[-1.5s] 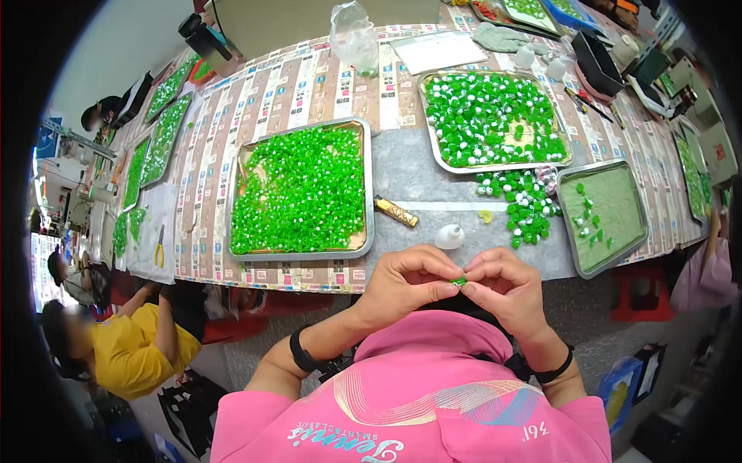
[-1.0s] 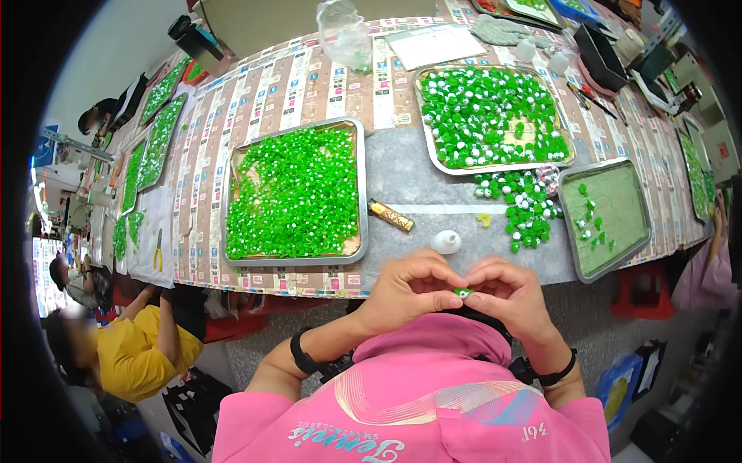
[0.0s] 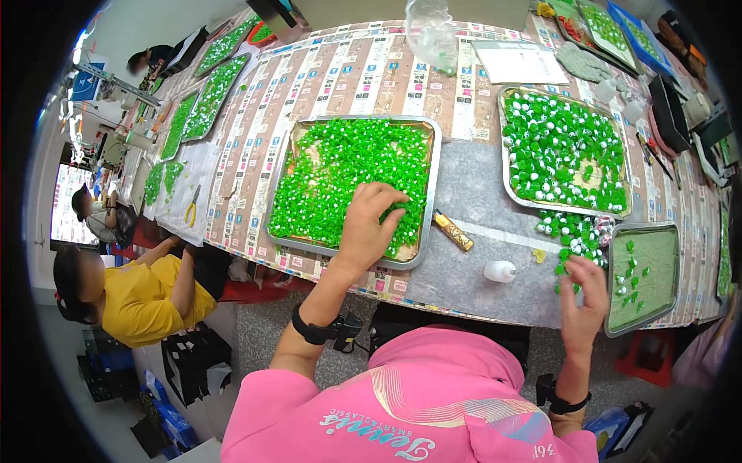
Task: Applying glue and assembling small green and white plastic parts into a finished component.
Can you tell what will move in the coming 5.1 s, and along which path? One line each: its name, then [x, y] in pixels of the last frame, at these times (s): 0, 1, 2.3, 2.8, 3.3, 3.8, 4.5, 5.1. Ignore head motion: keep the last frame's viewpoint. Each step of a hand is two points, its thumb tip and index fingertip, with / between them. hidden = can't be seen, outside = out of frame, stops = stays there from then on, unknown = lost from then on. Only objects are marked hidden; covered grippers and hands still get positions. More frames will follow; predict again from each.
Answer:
white plastic glue bottle: [500, 272] [514, 284] [542, 292] [542, 292] [540, 292] [546, 292] [542, 288] [540, 289]
small green plastic body part: hidden [463, 258] [479, 271] stops
left hand: [400, 215]/[403, 198] [452, 253]/[461, 245] [475, 278]/[478, 267] [471, 282]/[474, 271] [471, 283]/[474, 273] [472, 280]/[476, 273] [469, 270]/[474, 275] [468, 273]/[473, 273]
right hand: [567, 282]/[570, 266] [502, 293]/[510, 265] [522, 306]/[542, 271] [527, 302]/[545, 286] [525, 302]/[543, 284] [530, 303]/[548, 283] [526, 298]/[544, 281] [524, 299]/[542, 283]

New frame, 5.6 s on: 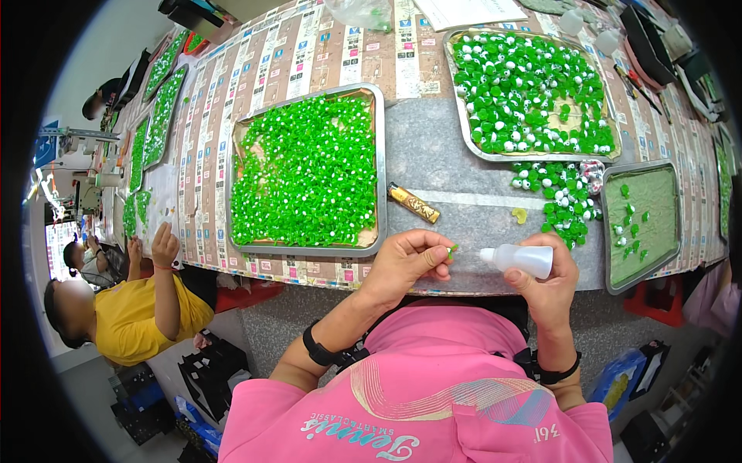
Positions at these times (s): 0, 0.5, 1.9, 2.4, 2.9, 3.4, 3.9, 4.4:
white plastic glue bottle: [521, 260] [476, 228] [470, 220] stops
small green plastic body part: [446, 250] [441, 252] [457, 263] [460, 265] [461, 271] [470, 272] [459, 277] [457, 274]
right hand: [503, 273]/[524, 247] [468, 244]/[479, 215] [478, 275]/[476, 259] [475, 276]/[475, 262] [475, 280]/[474, 271] [479, 282]/[480, 266] [473, 282]/[471, 265] [472, 279]/[469, 259]

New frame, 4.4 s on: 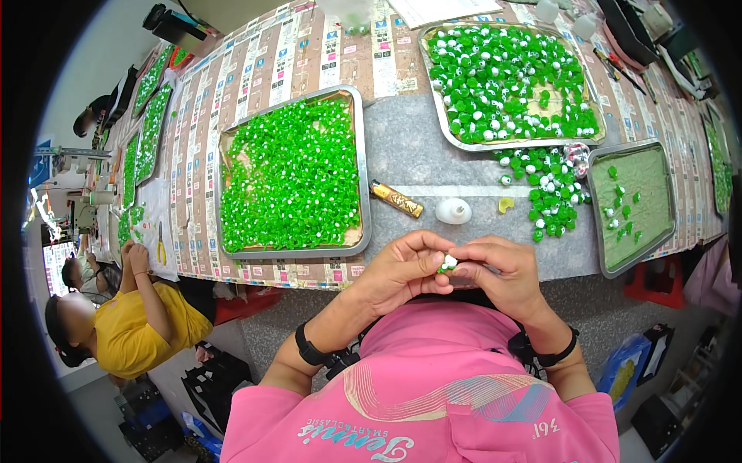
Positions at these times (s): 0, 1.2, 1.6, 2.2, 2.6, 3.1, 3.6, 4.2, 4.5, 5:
white plastic glue bottle: [453, 211] [453, 211] [453, 211] [458, 215] [462, 247] [461, 247] [465, 243] [515, 247] [508, 254] [501, 252]
small green plastic body part: hidden hidden hidden [376, 217] [425, 243] [430, 239] [437, 242] [428, 252] stops
left hand: [436, 254]/[448, 248] [322, 193]/[318, 177] [330, 191]/[327, 179] [370, 221]/[368, 205] [422, 248]/[419, 234] [425, 242]/[427, 229] [430, 246]/[430, 234] [427, 254]/[426, 243] stops
right hand: [460, 271]/[455, 251] [637, 212]/[643, 200] [579, 201]/[581, 186] [452, 232]/[456, 198] [449, 264]/[451, 223] [443, 263]/[445, 226] [448, 258]/[453, 221] [494, 265]/[519, 237] [492, 271]/[513, 246] [487, 265]/[505, 240]

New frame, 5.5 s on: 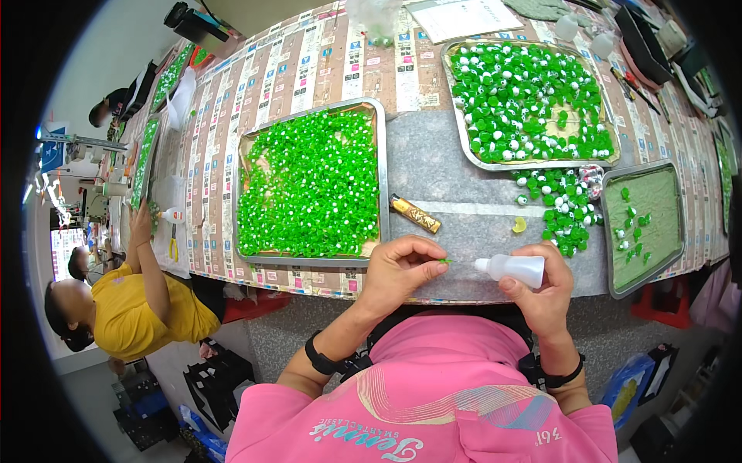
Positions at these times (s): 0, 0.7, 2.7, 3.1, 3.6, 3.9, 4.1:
white plastic glue bottle: [515, 270] [519, 266] [477, 236] [478, 226] stops
small green plastic body part: [444, 262] [446, 255] [432, 259] [436, 262] [456, 273] [466, 285] [467, 289]
white and green plastic head part: hidden [522, 199] [522, 199] [520, 199] [492, 269] [478, 287] [477, 291]
left hand: [443, 269]/[441, 255] [437, 255]/[444, 255] [427, 260]/[429, 255] [430, 259]/[432, 254] [447, 273]/[452, 263] [456, 285]/[463, 275] [458, 288]/[466, 280]
right hand: [500, 281]/[517, 258] [504, 278]/[522, 256] [474, 252]/[482, 226] [526, 217]/[526, 200] [497, 275]/[498, 262] [483, 298]/[481, 283] [484, 300]/[482, 287]

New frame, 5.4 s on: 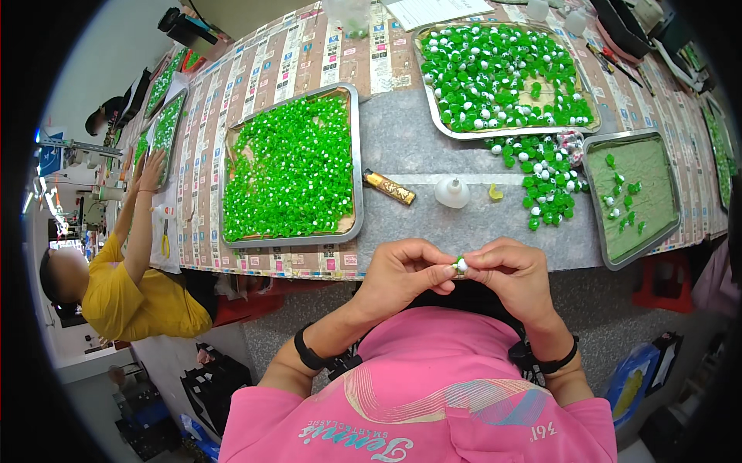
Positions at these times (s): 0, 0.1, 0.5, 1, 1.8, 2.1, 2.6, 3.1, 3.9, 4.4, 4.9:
small green plastic body part: [457, 270] [455, 269] [458, 266] [463, 265] [447, 265] [448, 269] [456, 269] [458, 273] [470, 265] [528, 227] hidden
white and green plastic head part: [461, 265] [460, 263] [464, 261] [466, 268] [451, 266] [451, 270] [450, 270] [454, 262] [472, 267] [531, 231] hidden
left hand: [448, 268]/[451, 263] [449, 267]/[451, 263] [451, 269]/[452, 262] [453, 273]/[456, 261] [447, 273]/[451, 255] [447, 276]/[451, 263] [447, 277]/[452, 262] [451, 273]/[457, 252] [464, 279]/[473, 260] [449, 270]/[459, 243] [286, 207]/[279, 190]
right hand: [471, 273]/[468, 262] [471, 273]/[467, 262] [472, 271]/[471, 257] [473, 275]/[470, 260] [463, 272]/[466, 246] [462, 272]/[468, 251] [463, 271]/[468, 252] [469, 268]/[468, 246] [472, 273]/[472, 242] [531, 241]/[538, 211] [651, 209]/[657, 197]

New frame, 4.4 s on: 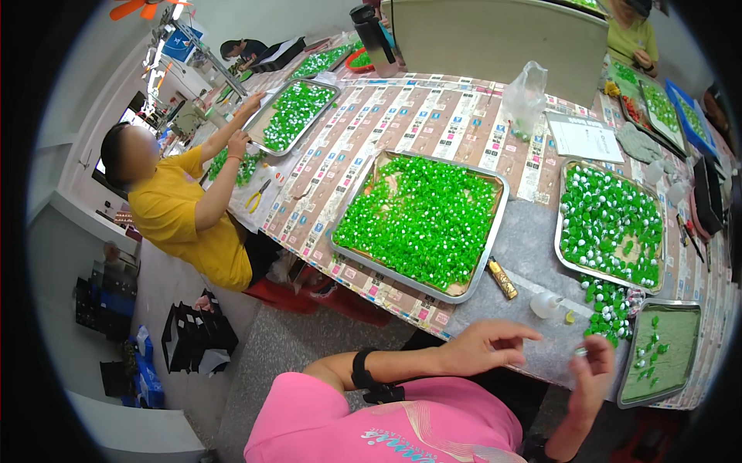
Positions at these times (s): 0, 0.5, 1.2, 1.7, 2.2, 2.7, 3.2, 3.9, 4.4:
white plastic glue bottle: [545, 304] [545, 304] [545, 304] [545, 304] [545, 304] [544, 314] [570, 356] [566, 357] hidden
small green plastic body part: hidden hidden hidden hidden [460, 258] [495, 306] [511, 327] stops
left hand: [518, 358]/[534, 341] [414, 248]/[417, 231] [439, 251]/[441, 242] [436, 237]/[438, 232] [455, 256]/[460, 244] [491, 309]/[494, 295] [507, 333]/[509, 321] stops
right hand: [577, 360]/[591, 340] [668, 368]/[676, 359] [598, 344]/[601, 336] [576, 343]/[580, 334] [561, 333]/[572, 315] [536, 326]/[550, 299] [554, 363]/[577, 343] [554, 363]/[569, 350] unknown

